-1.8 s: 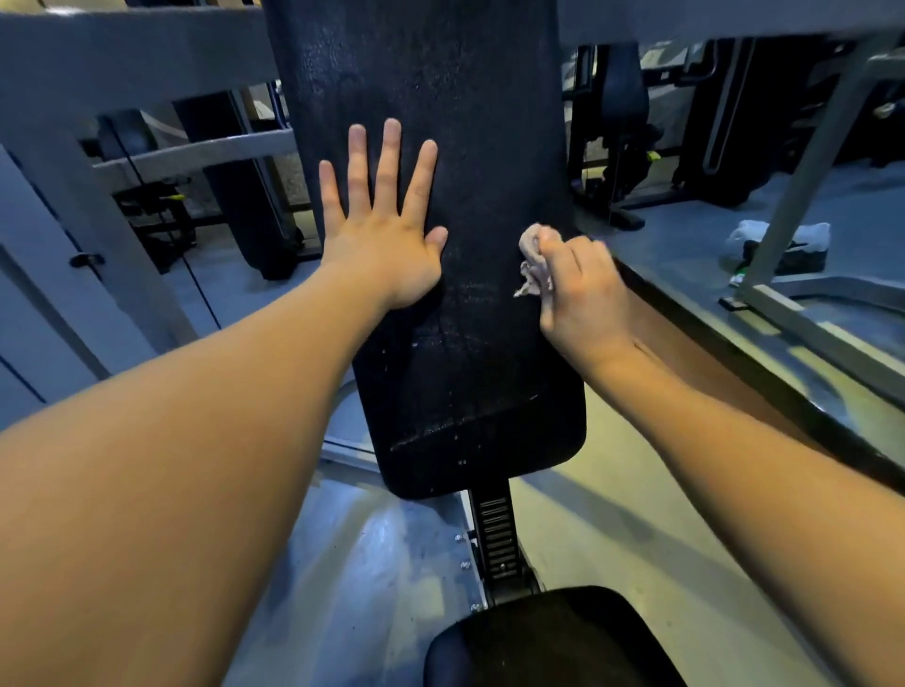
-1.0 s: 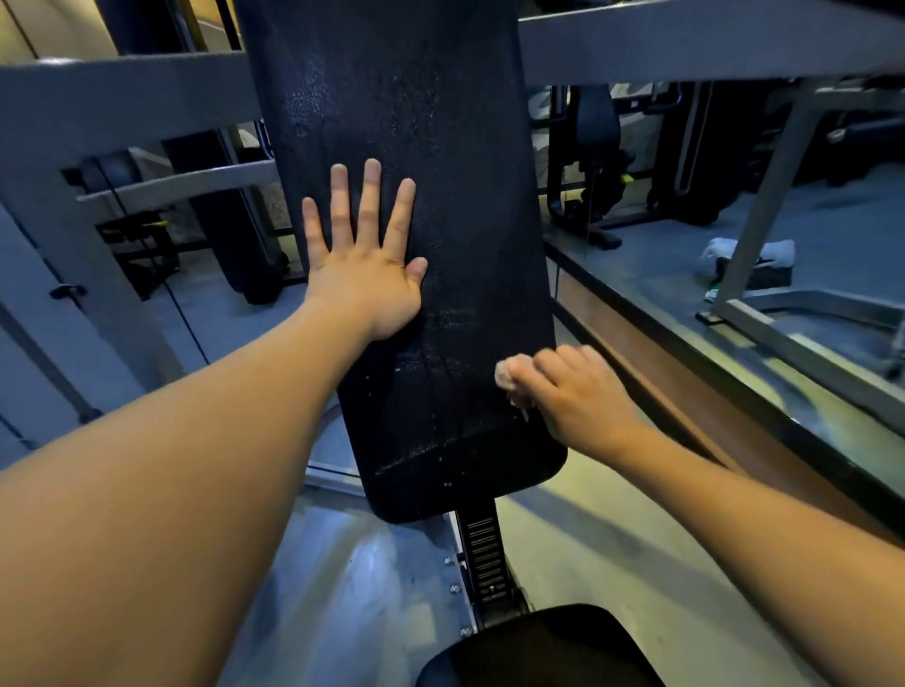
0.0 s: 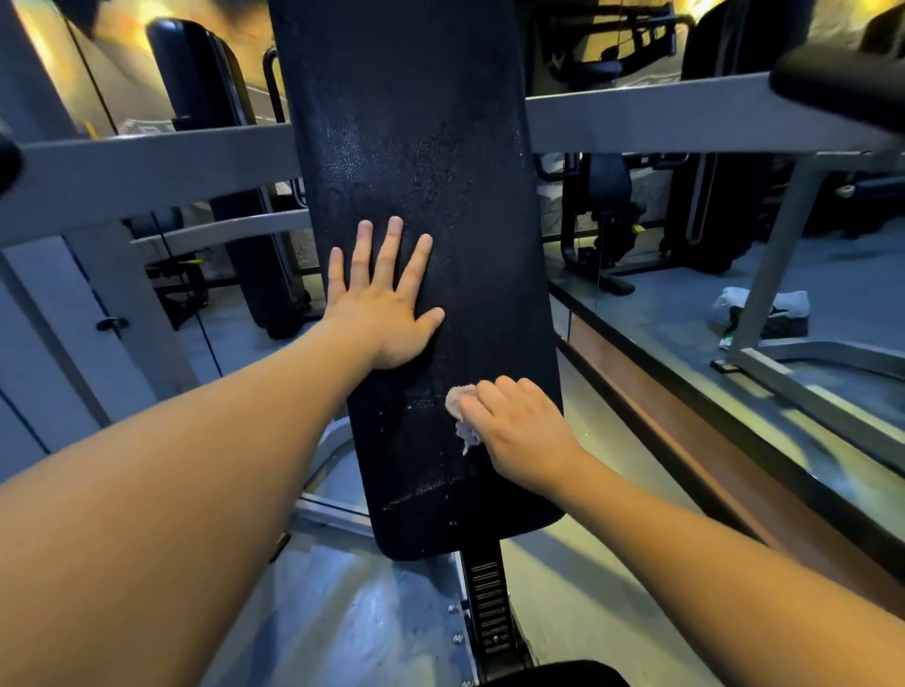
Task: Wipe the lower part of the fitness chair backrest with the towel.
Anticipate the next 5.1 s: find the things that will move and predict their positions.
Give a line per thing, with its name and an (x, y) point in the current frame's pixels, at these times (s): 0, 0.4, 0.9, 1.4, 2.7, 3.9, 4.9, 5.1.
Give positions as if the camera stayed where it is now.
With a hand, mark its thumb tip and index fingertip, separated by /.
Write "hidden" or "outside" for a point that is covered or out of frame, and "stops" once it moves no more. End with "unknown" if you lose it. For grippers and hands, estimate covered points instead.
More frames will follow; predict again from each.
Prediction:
small grey towel: (462, 414) (450, 374) (428, 413) (422, 416) (396, 446) (361, 426) (376, 469) (382, 440)
left hand: (438, 300)/(422, 233) (368, 305)/(348, 253) (368, 307)/(349, 254) (370, 309)/(350, 257) (369, 310)/(348, 256) (338, 362)/(344, 295) (341, 373)/(344, 295) (364, 405)/(346, 334)
right hand: (494, 429)/(478, 415) (476, 392)/(464, 359) (455, 419)/(440, 401) (447, 413)/(433, 402) (427, 446)/(399, 430) (389, 427)/(369, 414) (409, 460)/(388, 454) (402, 437)/(386, 421)

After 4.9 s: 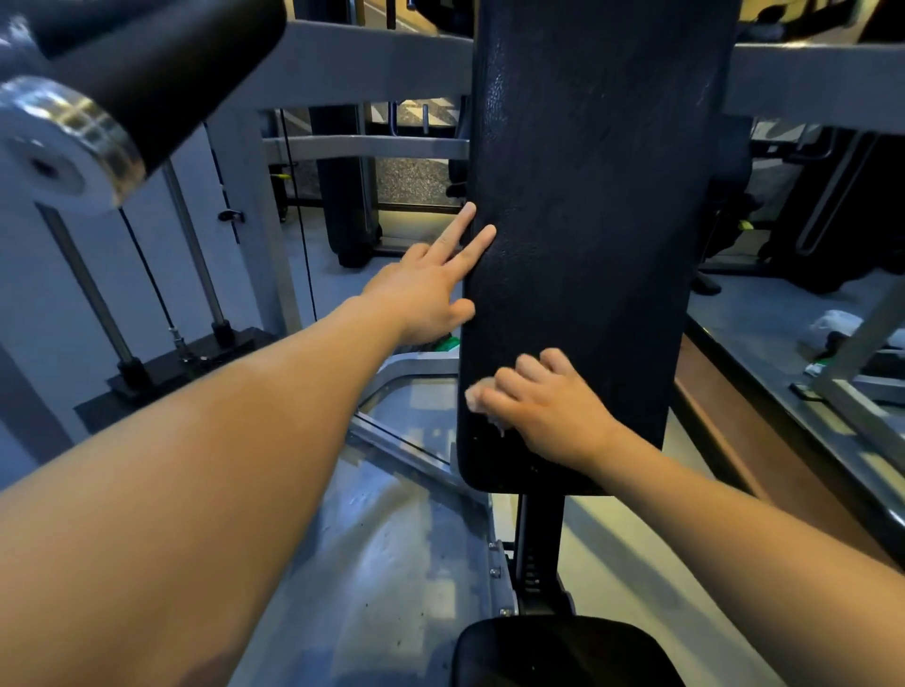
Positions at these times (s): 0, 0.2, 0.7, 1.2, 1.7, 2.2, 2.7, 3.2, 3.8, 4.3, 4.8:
small grey towel: (481, 399) (491, 374) (472, 460) (503, 483) (519, 471) (527, 461) (510, 376) (532, 471) (559, 473) (558, 476) (613, 436)
left hand: (470, 301)/(491, 223) (484, 337)/(483, 263) (484, 377)/(485, 307) (500, 380)/(486, 311) (495, 385)/(484, 315) (492, 384)/(485, 315) (461, 379)/(490, 317) (503, 399)/(503, 324) (526, 439)/(542, 336) (526, 436)/(543, 340) (522, 434)/(541, 340)
right hand: (514, 399)/(494, 389) (511, 376)/(498, 357) (508, 475)/(481, 450) (536, 494)/(508, 480) (551, 474)/(528, 463) (557, 464)/(539, 452) (534, 375)/(522, 367) (548, 497)/(539, 460) (582, 490)/(565, 467) (586, 481)/(571, 466) (636, 448)/(625, 424)

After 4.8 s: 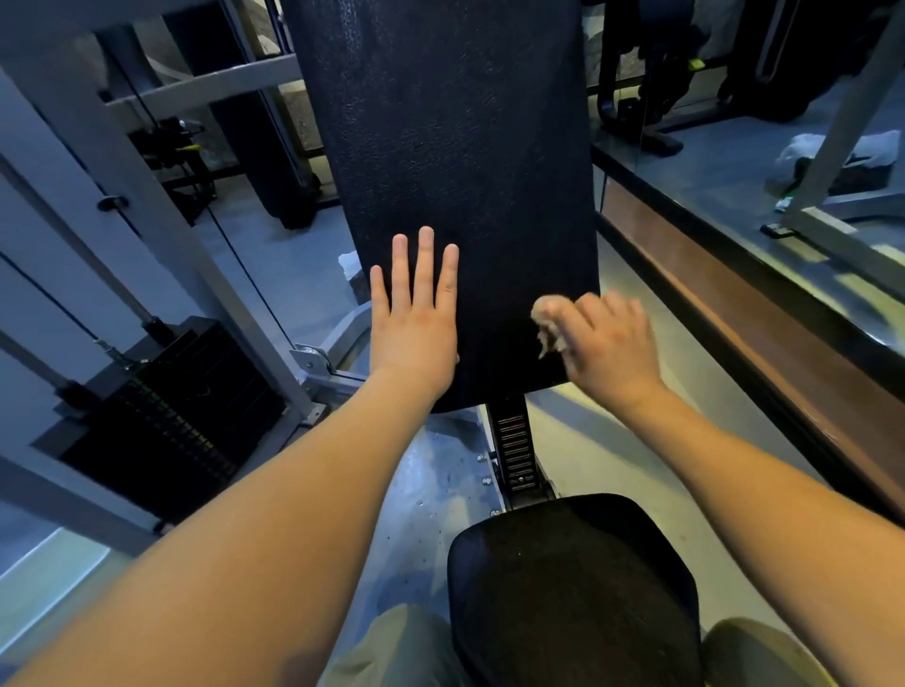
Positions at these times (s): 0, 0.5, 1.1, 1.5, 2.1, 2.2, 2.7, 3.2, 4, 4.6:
small grey towel: (547, 324) (541, 378) (579, 313) (553, 313) (536, 291) (548, 211) (550, 161) (543, 129) (525, 96) (516, 70)
left hand: (455, 348)/(441, 244) (456, 349)/(441, 246) (458, 348)/(443, 247) (458, 347)/(443, 246) (457, 349)/(444, 249) (457, 348)/(444, 248) (461, 349)/(447, 244) (412, 262)/(383, 129) (400, 242)/(349, 100) (400, 242)/(348, 101)
right hand: (572, 330)/(558, 309) (549, 404)/(554, 368) (593, 329)/(595, 307) (569, 334)/(570, 299) (562, 302)/(558, 268) (574, 226)/(576, 190) (577, 177)/(577, 142) (569, 143)/(572, 112) (535, 105)/(545, 74) (528, 86)/(540, 82)

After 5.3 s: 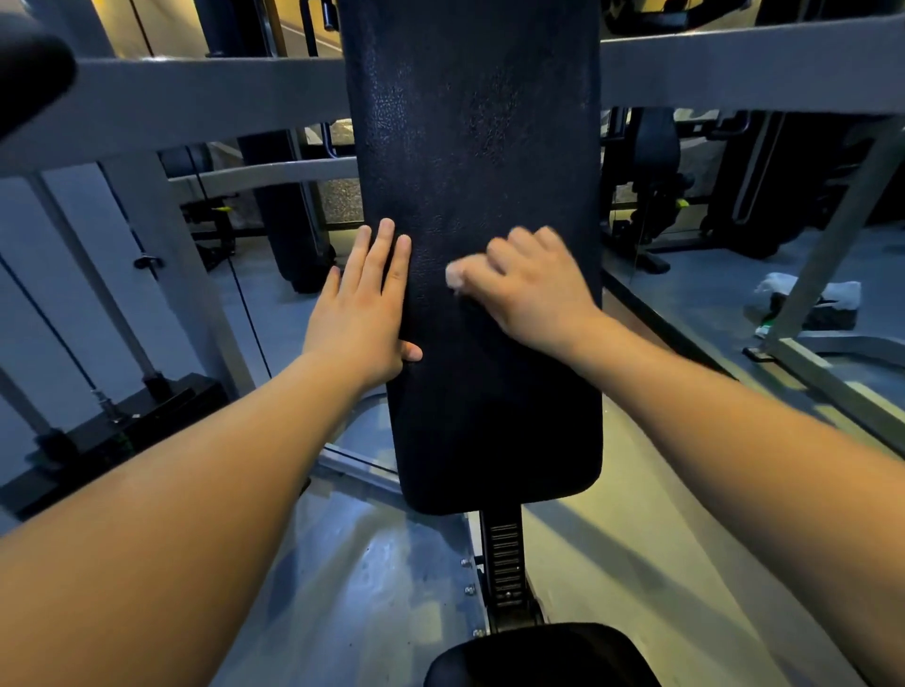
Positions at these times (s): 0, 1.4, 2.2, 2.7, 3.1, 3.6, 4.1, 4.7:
small grey towel: (455, 278) (528, 301) (525, 87) (553, 31) outside (456, 67) (360, 119) (472, 37)
left hand: (422, 351)/(398, 232) (406, 343)/(398, 241) (422, 308)/(394, 176) (426, 305)/(395, 175) (432, 301)/(402, 171) (426, 305)/(397, 175) stops
right hand: (475, 272)/(479, 274) (542, 312)/(542, 296) (531, 103)/(537, 92) (558, 40)/(574, 35) (554, 9)/(571, 2) (471, 91)/(471, 72) (386, 140)/(385, 128) (482, 44)/(493, 37)

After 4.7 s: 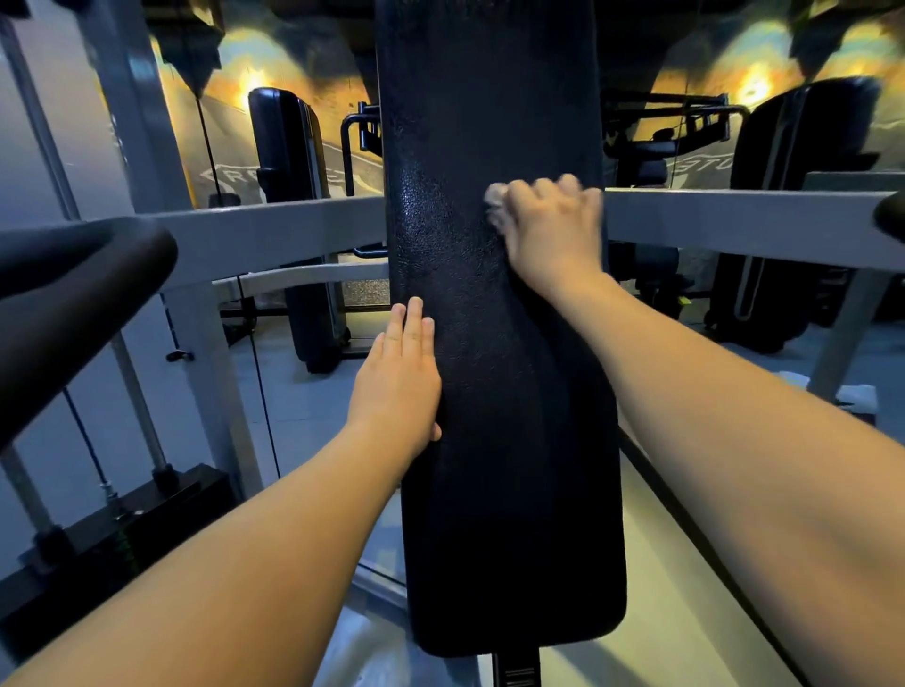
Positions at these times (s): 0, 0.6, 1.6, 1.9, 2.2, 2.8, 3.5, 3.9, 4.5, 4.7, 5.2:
small grey towel: (496, 204) (517, 307) (508, 286) (490, 327) (532, 210) outside (25, 19) outside outside outside outside
left hand: (441, 425)/(422, 311) (445, 428)/(424, 311) (413, 361)/(430, 364) (458, 304)/(447, 297) (467, 202)/(490, 205) outside outside/(29, 47) outside outside/(30, 132) outside/(27, 112) outside
right hand: (505, 210)/(513, 204) (533, 326)/(535, 315) (518, 299)/(524, 282) (506, 302)/(496, 314) (574, 171)/(547, 194) outside outside (22, 25)/outside (29, 74)/(84, 102) (47, 88)/(150, 83) (50, 90)/(20, 88)

